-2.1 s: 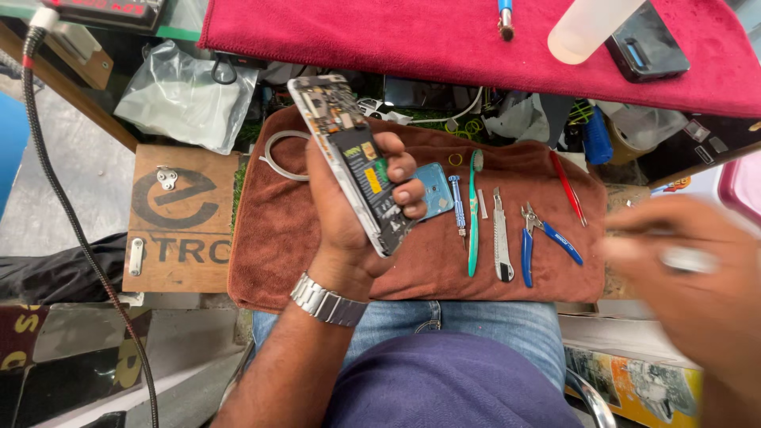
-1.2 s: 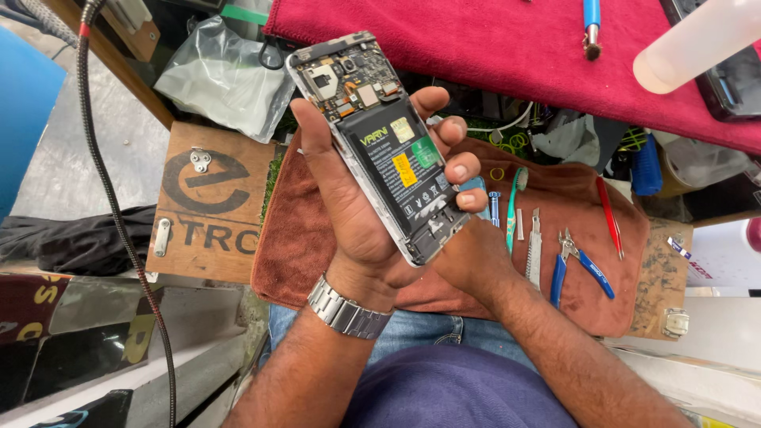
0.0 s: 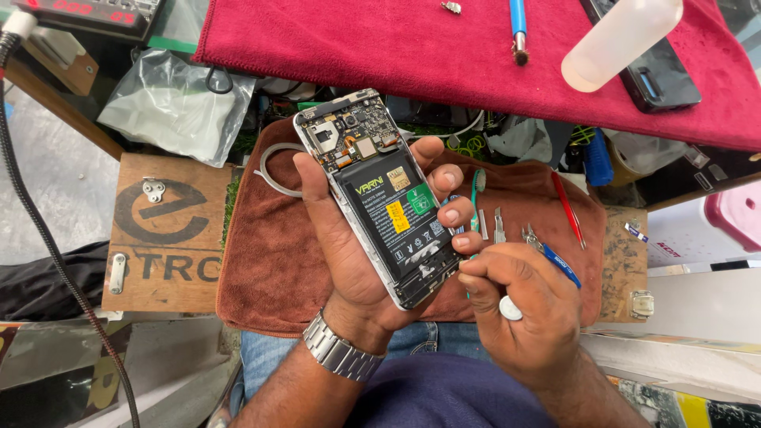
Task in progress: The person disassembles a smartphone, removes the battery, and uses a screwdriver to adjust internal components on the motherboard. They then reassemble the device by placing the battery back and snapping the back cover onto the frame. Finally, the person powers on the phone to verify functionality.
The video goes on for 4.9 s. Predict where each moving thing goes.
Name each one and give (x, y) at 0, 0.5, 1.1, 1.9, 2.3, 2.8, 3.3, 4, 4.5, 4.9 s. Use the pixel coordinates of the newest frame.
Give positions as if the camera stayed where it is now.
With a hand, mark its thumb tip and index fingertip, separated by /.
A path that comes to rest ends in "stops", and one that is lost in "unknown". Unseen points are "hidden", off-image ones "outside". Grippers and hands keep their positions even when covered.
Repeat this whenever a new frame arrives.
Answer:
opened smartphone with exposed battery: (380, 196) (395, 200) (401, 209) (404, 215) (407, 219) (416, 221) stops
silver precision screwdriver: (510, 308) (509, 295) (513, 305) (633, 297) (565, 304) (549, 316) (557, 318) (550, 318) (555, 321) (546, 315)
left hand: (287, 165)/(429, 155) (313, 162)/(455, 168) (322, 166)/(456, 172) (321, 173)/(444, 183) (324, 177)/(447, 197) (344, 173)/(459, 206) (351, 172)/(463, 210) (355, 171)/(464, 210) (345, 178)/(460, 207) (349, 178)/(461, 212)
right hand: (459, 272)/(471, 259) (460, 268)/(463, 252) (462, 276)/(466, 256) (715, 303)/(706, 288) (543, 304)/(635, 298) (532, 331)/(582, 313) (546, 327)/(602, 307) (537, 329)/(587, 313) (530, 327)/(601, 316) (525, 326)/(571, 308)

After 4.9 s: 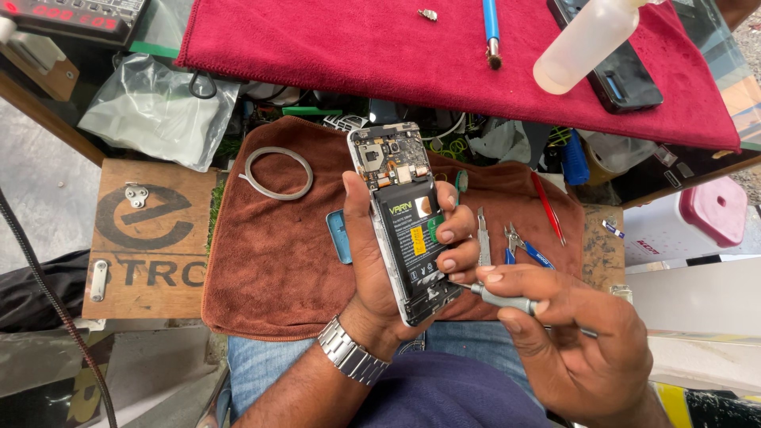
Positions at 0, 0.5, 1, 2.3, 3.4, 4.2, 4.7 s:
opened smartphone with exposed battery: (405, 221) (409, 221) (414, 220) (387, 204) (212, 165) (451, 240) (476, 254)
silver precision screwdriver: (526, 306) (520, 294) (526, 285) (527, 272) (369, 258) (543, 220) (568, 263)
left hand: (336, 179)/(443, 209) (342, 179)/(445, 209) (347, 178)/(448, 217) (307, 165)/(423, 196) (103, 159)/(248, 145) (403, 171)/(505, 199) (476, 225)/(499, 221)
right hand: (507, 317)/(549, 297) (542, 296)/(540, 269) (533, 301)/(554, 250) (531, 280)/(575, 235) (367, 256)/(364, 248) (513, 210)/(505, 217) (518, 232)/(523, 228)

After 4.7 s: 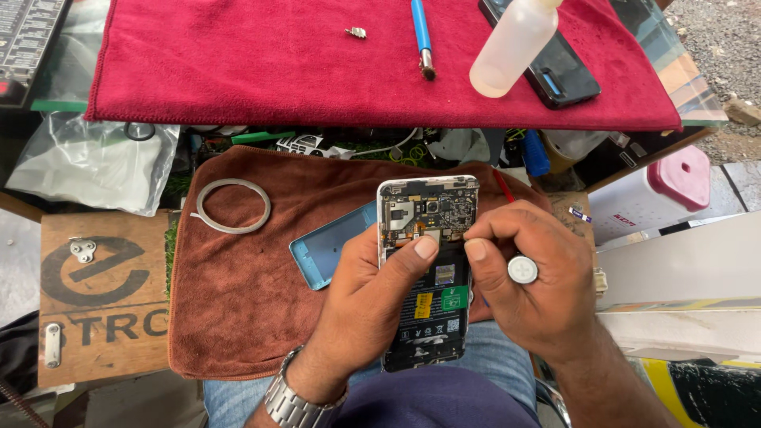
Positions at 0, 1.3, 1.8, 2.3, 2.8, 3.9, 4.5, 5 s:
opened smartphone with exposed battery: (430, 271) (436, 280) (437, 280) (439, 281) (436, 285) (431, 280) (435, 283) (437, 286)
silver precision screwdriver: (522, 270) (517, 258) (521, 249) (520, 232) (503, 238) (498, 236) (551, 213) (539, 226)
left hand: (426, 242)/(451, 235) (440, 249)/(456, 249) (439, 247)/(457, 248) (442, 249)/(459, 252) (439, 243)/(467, 247) (428, 233)/(454, 236) (434, 235)/(452, 241) (438, 238)/(455, 243)
right hand: (471, 244)/(476, 238) (463, 246)/(464, 231) (467, 249)/(466, 231) (467, 246)/(469, 232) (467, 236)/(483, 225) (475, 221)/(474, 200) (540, 215)/(593, 172) (512, 233)/(584, 187)

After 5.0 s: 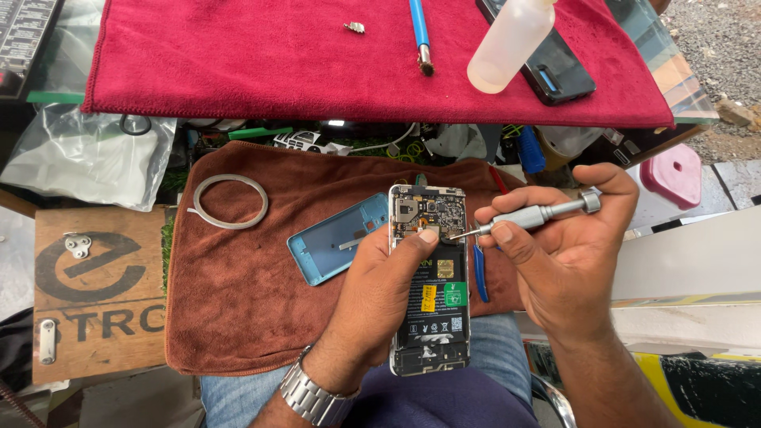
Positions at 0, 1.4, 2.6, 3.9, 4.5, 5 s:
opened smartphone with exposed battery: (429, 278) (434, 278) (435, 279) (430, 280) (428, 280) (373, 240)
silver precision screwdriver: (529, 218) (542, 245) (516, 242) (505, 251) (501, 252) (549, 213)
left hand: (430, 231)/(447, 235) (452, 248)/(453, 234) (447, 266)/(423, 178) (441, 269)/(419, 177) (438, 268)/(418, 175) (379, 230)/(327, 124)
right hand: (503, 225)/(573, 177) (509, 252)/(614, 207) (482, 256)/(557, 212) (514, 251)/(512, 200) (505, 252)/(491, 214) (548, 206)/(585, 168)

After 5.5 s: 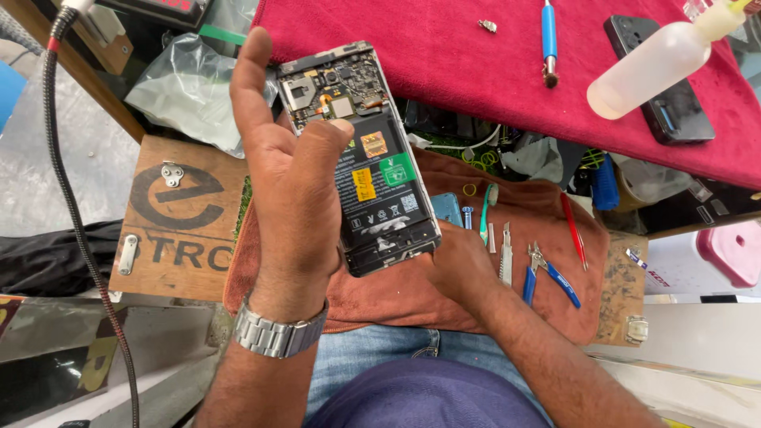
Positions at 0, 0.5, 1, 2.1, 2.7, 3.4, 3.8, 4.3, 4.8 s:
opened smartphone with exposed battery: (359, 159) (391, 169) (461, 220) (509, 279) (516, 285) (516, 280) (511, 275) (511, 273) (519, 275)
silver precision screwdriver: hidden hidden hidden (622, 260) (590, 287) (650, 273) (638, 280) (633, 279) (615, 276)
left hand: (337, 131)/(260, 34) (370, 130)/(302, 50) (396, 164)/(454, 129) (522, 245)/(498, 148) (554, 265)/(556, 258) (544, 253)/(545, 249) (542, 263)/(534, 255) (546, 261)/(539, 252) (538, 268)/(505, 155)
right hand: (416, 244)/(412, 234) (381, 249)/(376, 231) (402, 275)/(397, 257) (595, 243)/(576, 243) (564, 264)/(550, 276) (657, 272)/(716, 269) (631, 283)/(693, 276) (623, 283)/(688, 273) (595, 289)/(655, 271)

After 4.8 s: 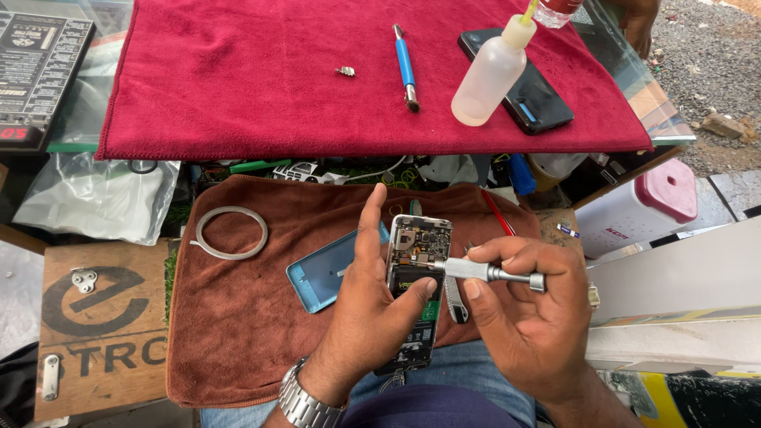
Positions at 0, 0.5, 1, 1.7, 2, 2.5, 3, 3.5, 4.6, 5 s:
opened smartphone with exposed battery: (415, 292) (412, 297) (406, 297) (394, 286) (395, 288) (397, 289) (361, 264) (233, 223) (292, 244) (299, 249)
silver precision screwdriver: (485, 272) (455, 278) (450, 280) (432, 285) (430, 287) (436, 290) (488, 230) (488, 238) (528, 253) (528, 253)
small flat metal strip: (424, 249) (424, 249) (424, 249) (424, 249) (424, 249) (424, 249) (424, 249) (424, 249) (431, 234) (435, 227)
left hand: (430, 281)/(375, 187) (427, 286)/(371, 188) (419, 285)/(364, 192) (402, 278)/(353, 186) (404, 280)/(358, 188) (405, 281)/(369, 188) (378, 242)/(331, 174) (176, 201)/(207, 152) (235, 207)/(272, 174) (248, 211)/(285, 181)
right hand: (476, 288)/(511, 260) (457, 292)/(483, 267) (474, 280)/(465, 241) (443, 285)/(440, 243) (441, 288)/(442, 241) (441, 283)/(442, 248) (491, 235)/(495, 214) (489, 246)/(496, 231) (417, 260)/(410, 236) (436, 226)/(439, 212)

